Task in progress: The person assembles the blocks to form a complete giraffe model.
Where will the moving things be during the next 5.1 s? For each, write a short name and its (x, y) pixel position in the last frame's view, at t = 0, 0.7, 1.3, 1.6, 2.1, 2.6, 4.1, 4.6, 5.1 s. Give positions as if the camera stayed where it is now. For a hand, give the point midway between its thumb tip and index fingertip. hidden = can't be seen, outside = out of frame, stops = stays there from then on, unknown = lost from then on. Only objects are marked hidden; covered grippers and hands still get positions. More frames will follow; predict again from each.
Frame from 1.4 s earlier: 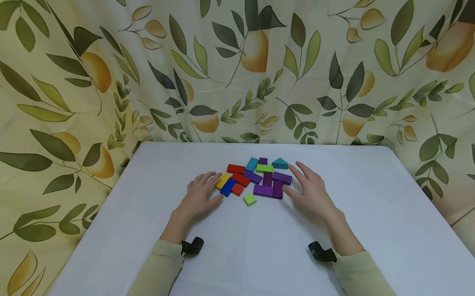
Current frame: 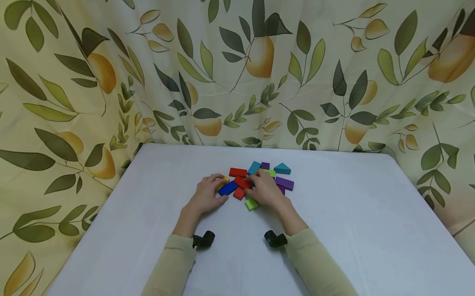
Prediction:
blue rectangular block: (228, 188) (225, 187) (238, 217) (243, 227) (250, 226) stops
red rectangular block: (243, 183) (246, 179) (264, 203) (261, 216) (255, 213) (253, 215) stops
purple rectangular block: (264, 195) (264, 195) (264, 195) (264, 195) (264, 195) (264, 195) (267, 199) (274, 225) (272, 230)
left hand: (237, 189) (232, 189) (245, 216) (250, 227) (257, 227) stops
right hand: (253, 185) (259, 182) (277, 206) (275, 217) (268, 213) (266, 215) (279, 201) (285, 227) (282, 232)

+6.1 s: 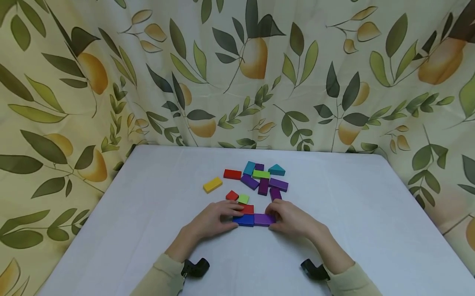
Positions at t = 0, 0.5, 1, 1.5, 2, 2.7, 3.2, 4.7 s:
dark purple rectangular block: (275, 195) (275, 195) (275, 196) (275, 200) (267, 209) (263, 210) stops
right hand: (274, 222) (275, 221) (283, 200) (289, 203) (275, 211) (272, 217) (271, 214) (289, 184)

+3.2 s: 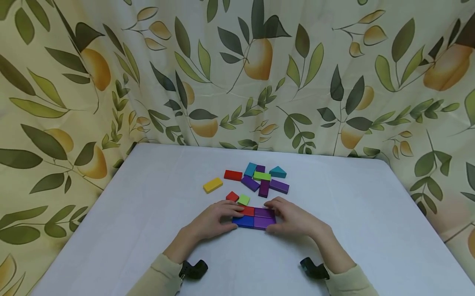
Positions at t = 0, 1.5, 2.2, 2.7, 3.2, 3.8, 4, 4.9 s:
purple rectangular block: (280, 187) (279, 186) (279, 195) (278, 197) (279, 200) (272, 237) (272, 240) (270, 243)
right hand: (272, 216) (290, 186) (287, 195) (283, 197) (285, 200) (274, 237) (273, 241) (271, 245)

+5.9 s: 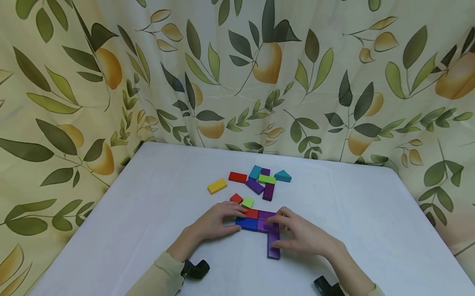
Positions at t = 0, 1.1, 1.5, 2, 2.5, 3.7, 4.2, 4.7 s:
red rectangular block: (237, 177) (237, 177) (239, 178) (240, 180) (239, 181) (234, 242) (234, 244) (237, 244)
left hand: (253, 222) (247, 182) (251, 179) (254, 181) (251, 182) (248, 242) (250, 244) (253, 245)

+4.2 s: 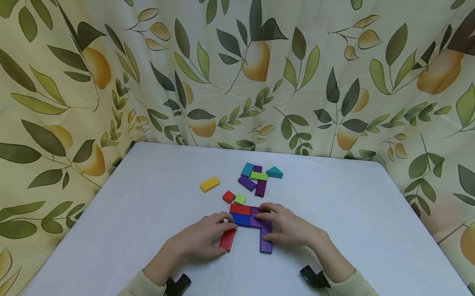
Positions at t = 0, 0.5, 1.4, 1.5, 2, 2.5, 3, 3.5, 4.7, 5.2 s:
small red square block: (229, 197) (229, 197) (229, 197) (229, 197) (229, 197) (229, 197) (229, 197) (229, 197) (227, 200) (222, 206)
left hand: (243, 239) (246, 240) (245, 241) (246, 241) (246, 240) (247, 236) (247, 226) (246, 227) (238, 201) (233, 207)

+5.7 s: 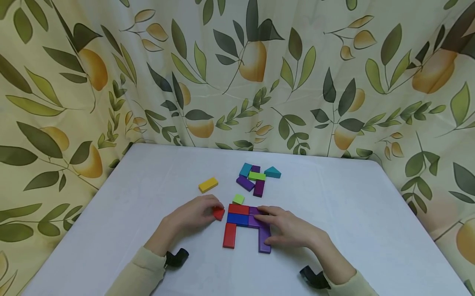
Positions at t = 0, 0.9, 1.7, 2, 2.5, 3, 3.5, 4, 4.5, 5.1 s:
small red square block: (219, 214) (227, 255) stops
small lime green square block: (238, 199) (238, 199) (238, 199) (238, 199) (238, 199) (238, 198) (239, 197) (247, 197) (261, 223) (266, 260)
left hand: (229, 214) (240, 257) (241, 257) (243, 242) (246, 237) stops

